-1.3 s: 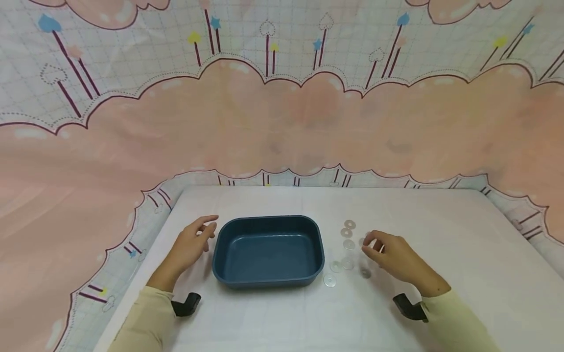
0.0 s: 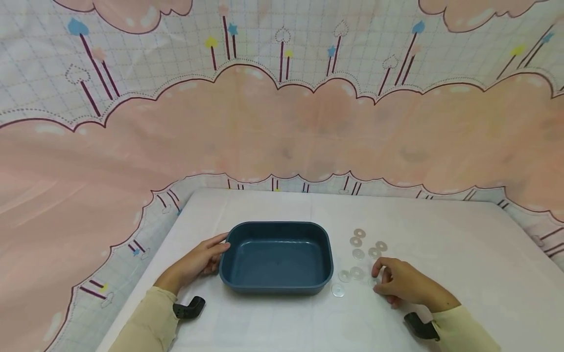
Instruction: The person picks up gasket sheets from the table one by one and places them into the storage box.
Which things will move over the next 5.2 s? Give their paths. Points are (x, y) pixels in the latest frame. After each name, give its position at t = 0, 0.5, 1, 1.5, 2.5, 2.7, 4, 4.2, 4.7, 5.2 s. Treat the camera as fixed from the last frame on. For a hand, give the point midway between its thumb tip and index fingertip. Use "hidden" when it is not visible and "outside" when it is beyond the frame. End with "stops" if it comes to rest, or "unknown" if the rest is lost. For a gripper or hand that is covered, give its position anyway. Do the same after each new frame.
round metal washer: (375, 281) (374, 283) (374, 284) (365, 271) (304, 253) (298, 258) (286, 270) stops
right hand: (367, 285) (367, 285) (365, 284) (357, 272) (296, 256) (290, 259) (281, 267) stops

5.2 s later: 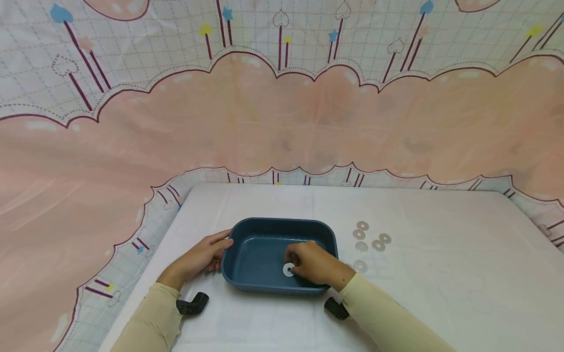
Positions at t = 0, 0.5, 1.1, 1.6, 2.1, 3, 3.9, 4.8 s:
right hand: (282, 266) (282, 266) (282, 252) (322, 243) (344, 248) (354, 266) stops

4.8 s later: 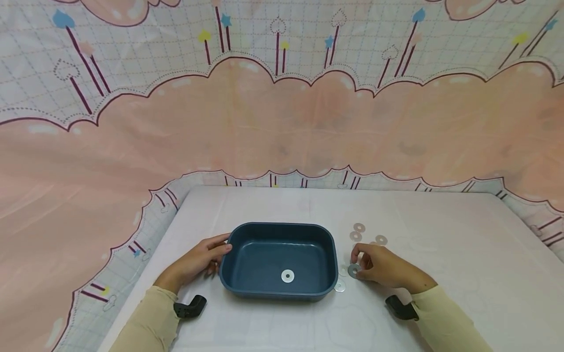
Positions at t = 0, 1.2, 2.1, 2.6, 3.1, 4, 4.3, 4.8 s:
round metal washer: (353, 270) (328, 231) (273, 231) (258, 250) (253, 267) stops
right hand: (348, 269) (322, 232) (268, 231) (252, 248) (247, 265) (245, 267) (245, 260) (270, 241)

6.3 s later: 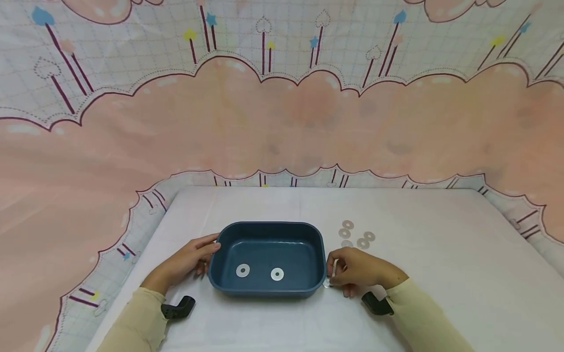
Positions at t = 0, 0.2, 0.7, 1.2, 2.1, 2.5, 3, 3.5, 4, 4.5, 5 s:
round metal washer: (328, 283) (328, 283) (328, 283) (330, 281) (331, 282) (330, 281) (332, 281) (333, 280) (336, 275) (335, 243) (302, 227)
right hand: (325, 280) (323, 280) (321, 281) (323, 281) (324, 281) (324, 281) (325, 280) (327, 279) (331, 273) (328, 243) (296, 227)

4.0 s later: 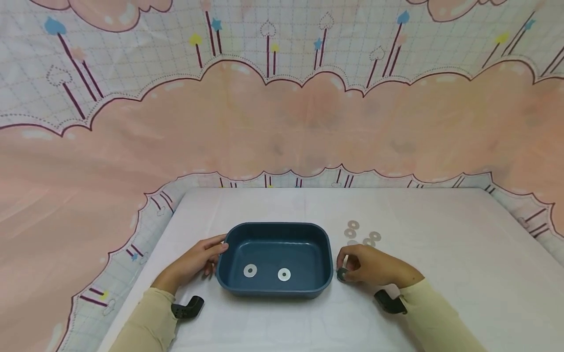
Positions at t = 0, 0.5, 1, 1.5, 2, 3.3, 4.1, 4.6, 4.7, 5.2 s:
round metal washer: (342, 274) (341, 242) (308, 227) (282, 226) (264, 240) (253, 257) stops
right hand: (337, 272) (334, 243) (302, 227) (275, 224) (259, 238) (247, 254) (245, 255) (248, 250) (249, 247) (264, 241)

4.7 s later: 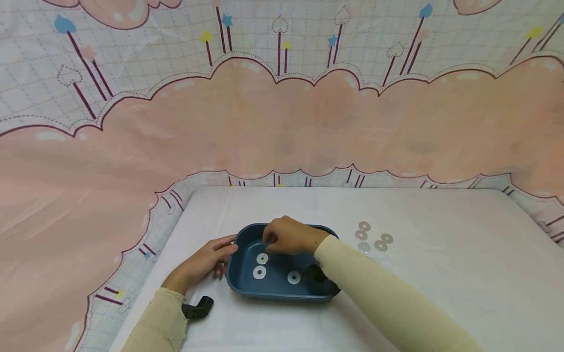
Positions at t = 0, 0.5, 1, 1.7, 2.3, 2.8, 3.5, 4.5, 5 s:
right hand: (259, 248) (274, 243) (305, 241) (339, 244) (346, 251) (345, 260) (341, 266) stops

